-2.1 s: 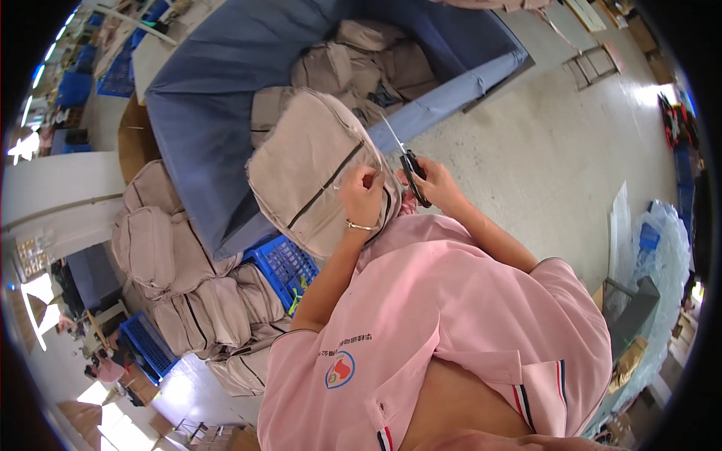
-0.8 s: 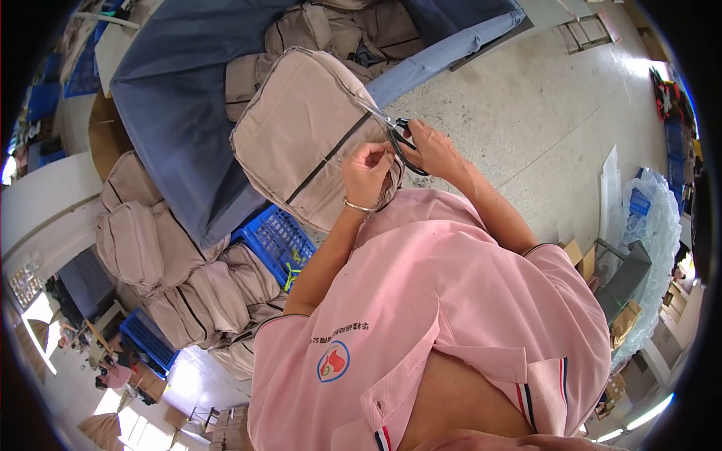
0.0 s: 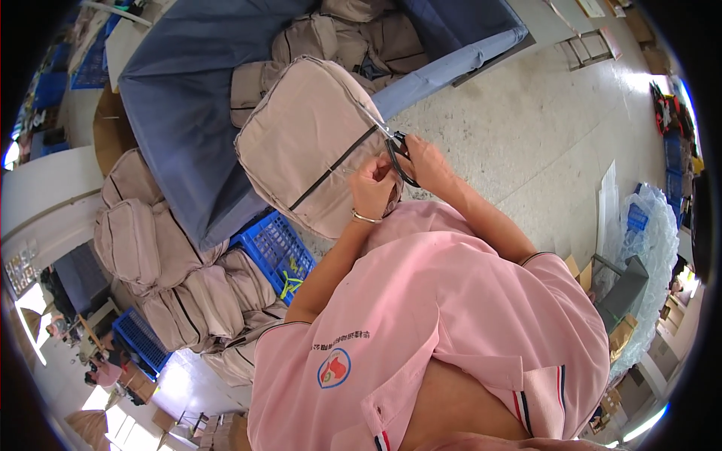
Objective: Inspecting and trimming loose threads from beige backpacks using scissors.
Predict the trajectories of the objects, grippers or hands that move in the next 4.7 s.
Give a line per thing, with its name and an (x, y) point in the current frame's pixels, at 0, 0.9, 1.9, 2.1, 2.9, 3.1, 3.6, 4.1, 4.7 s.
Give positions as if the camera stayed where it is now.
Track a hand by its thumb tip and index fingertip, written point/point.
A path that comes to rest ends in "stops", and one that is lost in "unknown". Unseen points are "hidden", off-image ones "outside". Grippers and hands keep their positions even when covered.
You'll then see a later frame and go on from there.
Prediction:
black-handled scissors: (393, 141) (392, 112) (364, 94) (364, 94) (337, 47) (353, 62) (374, 83) (358, 131) (363, 126)
beige backpack: (312, 142) (310, 142) (308, 147) (310, 148) (291, 169) stops
left hand: (395, 168)/(392, 166) (400, 171)/(395, 168) (400, 176)/(395, 172) (401, 176)/(395, 172) (369, 213)/(366, 209) (349, 214)/(348, 211) (344, 113)/(338, 90) (334, 106)/(338, 97) (339, 102)/(342, 93)
right hand: (393, 157)/(408, 150) (380, 126)/(403, 132) (357, 109)/(387, 104) (356, 111)/(388, 108) (330, 75)/(338, 66) (339, 83)/(347, 75) (354, 98)/(360, 97) (342, 147)/(373, 146) (349, 139)/(377, 142)

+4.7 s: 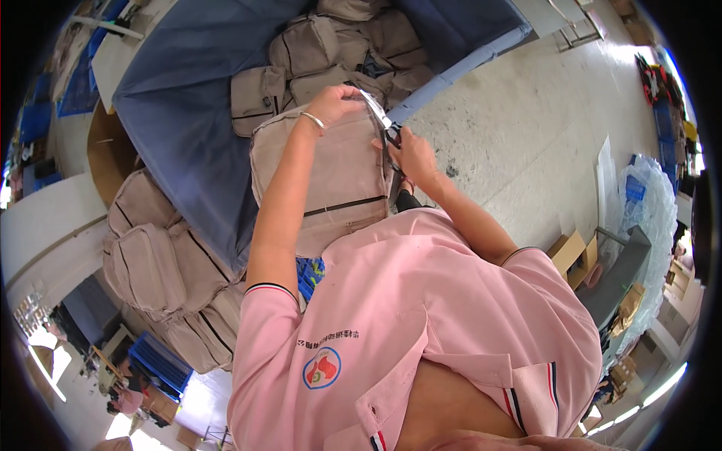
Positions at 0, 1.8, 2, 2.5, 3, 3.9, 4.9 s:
black-handled scissors: (389, 129) (350, 105) (326, 138) (284, 183) (349, 113) (450, 42) (465, 57)
beige backpack: (327, 175) (298, 210) (266, 268) (241, 400) (248, 324) (234, 304) (234, 304)
left hand: (365, 106)/(366, 97) (244, 197)/(239, 198) (229, 254)/(225, 257) (222, 407)/(218, 410) (239, 301)/(234, 313) (300, 95)/(291, 93) (306, 63)/(300, 67)
right hand: (378, 143)/(403, 143) (347, 125)/(352, 102) (330, 160)/(331, 138) (294, 202)/(290, 194) (343, 134)/(353, 127) (456, 52)/(461, 40) (466, 63)/(473, 52)

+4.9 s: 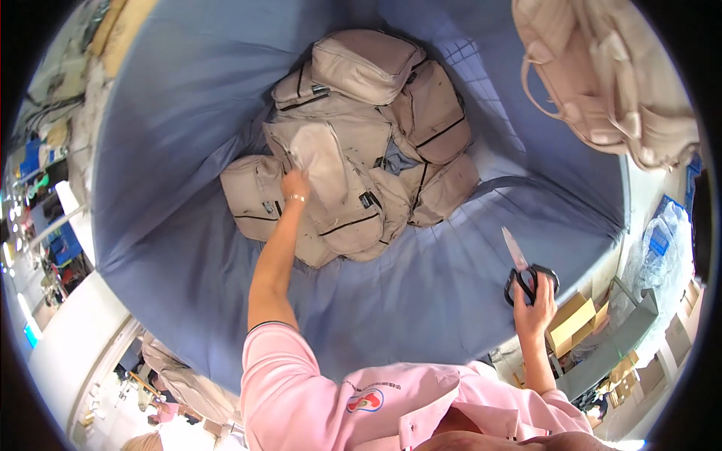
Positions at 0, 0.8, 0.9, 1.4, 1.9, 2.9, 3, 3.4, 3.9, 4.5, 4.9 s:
black-handled scissors: (523, 271) (513, 385) (517, 386) (473, 358) (479, 325) (469, 362) (467, 362) (462, 365) (469, 350) (523, 392) (435, 375)
beige backpack: (316, 161) (420, 422) (417, 424) (397, 395) (396, 368) (392, 355) (391, 355) (391, 357) (395, 367) outside (360, 409)
left hand: (307, 172)/(300, 176) (405, 424)/(401, 423) (417, 415)/(414, 414) (418, 399)/(417, 397) (341, 373)/(323, 363) (347, 375)/(337, 360) (347, 376)/(337, 360) (348, 376)/(338, 361) (346, 384)/(348, 377) outside (342, 393)/(340, 388)
right hand: (519, 283)/(537, 269) (500, 393)/(500, 377) (502, 389)/(504, 378) (459, 366)/(478, 359) (458, 336)/(471, 327) (456, 376)/(480, 360) (450, 376)/(476, 360) (446, 377)/(467, 368) (454, 361)/(470, 354) (503, 393)/(516, 387) (424, 385)/(435, 370)

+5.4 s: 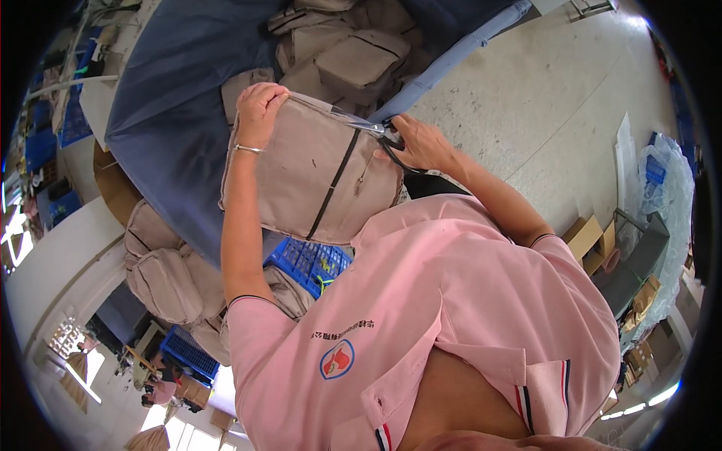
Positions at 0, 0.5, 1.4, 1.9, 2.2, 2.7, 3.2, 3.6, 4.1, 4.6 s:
black-handled scissors: (381, 131) (380, 131) (366, 130) (390, 126) (382, 106) (446, 105) (430, 134) (417, 122) (415, 127) (410, 123)
beige backpack: (316, 169) (315, 170) (314, 170) (318, 171) (251, 176) (350, 153) (339, 141) stops
left hand: (284, 95)/(283, 92) (286, 96)/(285, 94) (294, 99)/(294, 96) (251, 144)/(259, 147) (139, 188)/(142, 181) (395, 198)/(388, 191) (407, 200)/(400, 194) (406, 202)/(398, 198) stops
right hand: (378, 153)/(401, 133) (377, 150)/(398, 137) (358, 150)/(385, 137) (374, 143)/(394, 144) (361, 124)/(371, 125) (426, 113)/(437, 119) (422, 154)/(447, 143) (411, 143)/(437, 134) (408, 144)/(432, 137) (403, 141)/(431, 134)

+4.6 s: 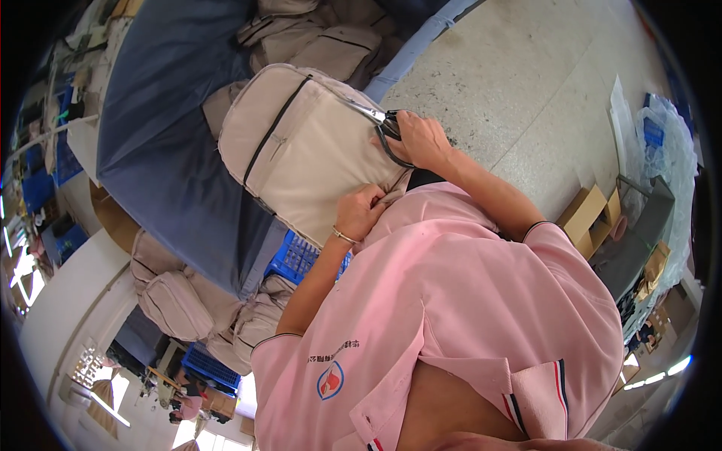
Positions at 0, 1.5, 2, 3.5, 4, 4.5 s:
black-handled scissors: (382, 121) (379, 115) (397, 54) (239, 145) (217, 226) (260, 221)
beige backpack: (310, 150) (293, 138) (254, 226) (220, 350) (273, 417) (301, 371)
left hand: (385, 203)/(381, 198) (274, 221)/(264, 216) (204, 294)/(195, 289) (242, 383)/(235, 386) outside (298, 337)/(298, 350)
right hand: (377, 141)/(406, 128) (366, 124)/(381, 122) (384, 75)/(396, 57) (243, 157)/(246, 148) (227, 226)/(228, 227) (272, 234)/(267, 213)

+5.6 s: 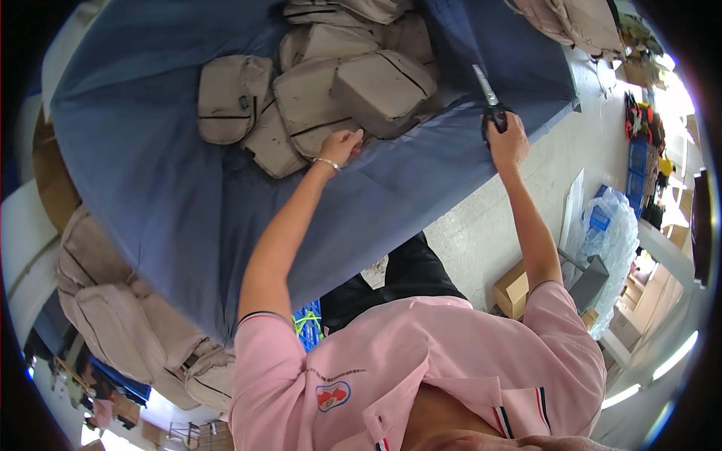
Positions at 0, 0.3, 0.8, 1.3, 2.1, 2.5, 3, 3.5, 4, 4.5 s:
black-handled scissors: (494, 107) (477, 118) (465, 120) (511, 167) (477, 156) (466, 225) (461, 217) (462, 209) (460, 203) (483, 173)
beige backpack: (381, 90) (386, 84) (401, 80) (457, 218) (397, 216) (412, 227) (411, 226) (412, 225) (411, 225) (402, 218)
left hand: (361, 133)/(358, 141) (373, 114)/(374, 125) (371, 68)/(368, 76) (432, 287)/(433, 293) (412, 266)/(422, 269) (419, 268)/(424, 264) (418, 267)/(420, 260) (419, 267)/(423, 261) (420, 266)/(427, 264) (412, 267)/(421, 272)
right hand: (488, 116)/(503, 118) (474, 132)/(487, 125) (464, 136)/(478, 125) (501, 179)/(492, 178) (457, 170)/(462, 168) (457, 243)/(465, 233) (447, 236)/(459, 232) (452, 225)/(460, 223) (448, 218)/(459, 218) (472, 180)/(475, 187)

